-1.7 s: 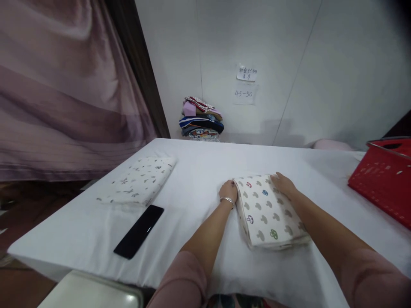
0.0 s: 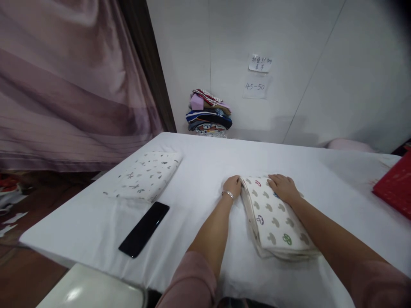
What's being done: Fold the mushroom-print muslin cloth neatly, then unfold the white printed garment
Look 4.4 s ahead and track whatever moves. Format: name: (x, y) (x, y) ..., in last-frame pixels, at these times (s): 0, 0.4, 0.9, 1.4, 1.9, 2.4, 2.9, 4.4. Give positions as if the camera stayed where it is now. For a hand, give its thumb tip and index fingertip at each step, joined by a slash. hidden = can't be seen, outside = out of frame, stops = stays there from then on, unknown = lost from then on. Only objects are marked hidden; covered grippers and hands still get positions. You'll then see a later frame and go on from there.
mushroom-print muslin cloth: (276, 215) (278, 214) (285, 213) (286, 212) (287, 213) (287, 213) (287, 214) (284, 213)
left hand: (239, 181)/(243, 181) (243, 187)/(242, 177) (243, 185)/(243, 178) (244, 187)/(241, 177) (241, 185)/(243, 181) (240, 185)/(243, 180) (246, 191)/(240, 179) (250, 201)/(246, 204)
right hand: (270, 182)/(268, 178) (267, 191)/(264, 184) (277, 258)/(269, 233) (269, 253)/(264, 232) (281, 252)/(269, 238) (279, 257)/(269, 243) (274, 258)/(265, 240) (273, 208)/(271, 199)

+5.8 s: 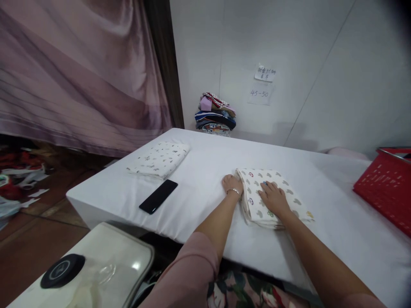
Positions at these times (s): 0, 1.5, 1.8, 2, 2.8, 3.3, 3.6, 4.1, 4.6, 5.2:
left hand: (240, 178)/(237, 179) (247, 198)/(243, 202) (245, 198)/(243, 202) (245, 198)/(242, 202) (242, 185)/(243, 186) (242, 184)/(243, 186) (241, 182)/(243, 184) (239, 178)/(242, 179) (242, 182)/(244, 183) (239, 180)/(242, 180)

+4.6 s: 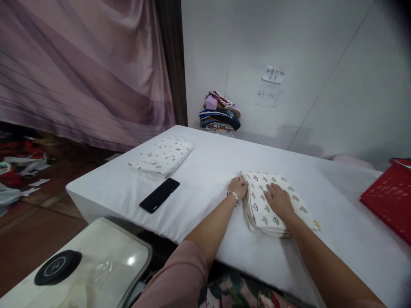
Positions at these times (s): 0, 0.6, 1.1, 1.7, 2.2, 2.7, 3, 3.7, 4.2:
left hand: (246, 185)/(248, 186) (243, 183)/(245, 183) (244, 183)/(245, 184) (244, 179)/(244, 179) (243, 179)/(244, 180) (244, 179)/(245, 180) (243, 180)/(245, 182) (247, 189)/(248, 192) (247, 184)/(243, 181)

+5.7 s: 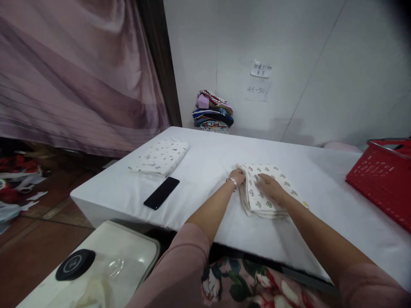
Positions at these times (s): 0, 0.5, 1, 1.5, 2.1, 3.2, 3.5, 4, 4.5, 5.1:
right hand: (257, 182)/(257, 176) (252, 184)/(250, 177) (248, 212)/(249, 191) (257, 201)/(258, 188) (259, 206)/(255, 193) (248, 182)/(245, 179) stops

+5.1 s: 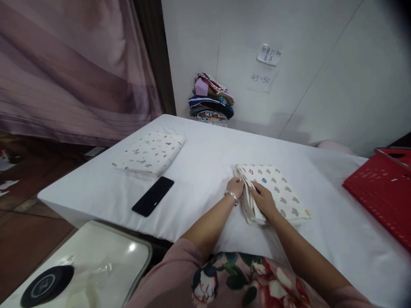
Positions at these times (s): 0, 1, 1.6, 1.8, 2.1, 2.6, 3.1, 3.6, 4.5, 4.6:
left hand: (243, 183)/(243, 184) (247, 179)/(245, 184) (247, 181)/(244, 183) (245, 182)/(243, 184) (245, 177)/(243, 180) (240, 174)/(240, 177) (237, 170)/(238, 174) (234, 166)/(233, 165) (248, 175)/(246, 167) (247, 174)/(241, 164)
right hand: (252, 187)/(246, 181) (248, 190)/(246, 181) (254, 187)/(251, 181) (256, 187)/(253, 181) (255, 187)/(252, 181) (254, 187)/(251, 182) (252, 188)/(247, 183) (242, 206)/(242, 189) (271, 217)/(267, 202) (287, 203)/(285, 191)

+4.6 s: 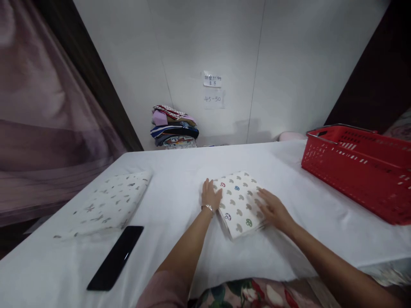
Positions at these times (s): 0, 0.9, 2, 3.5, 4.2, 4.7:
mushroom-print muslin cloth: (243, 201) (235, 206) (237, 209) (244, 210) (242, 210) (236, 208)
left hand: (220, 190)/(213, 181) (214, 201)/(210, 189) (224, 221)/(218, 207) (221, 207)/(212, 206) (222, 200)/(219, 206) (219, 201)/(217, 200)
right hand: (259, 206)/(256, 194) (255, 209)/(256, 193) (210, 194)/(210, 184) (264, 206)/(266, 200) (260, 201)/(255, 208) unknown

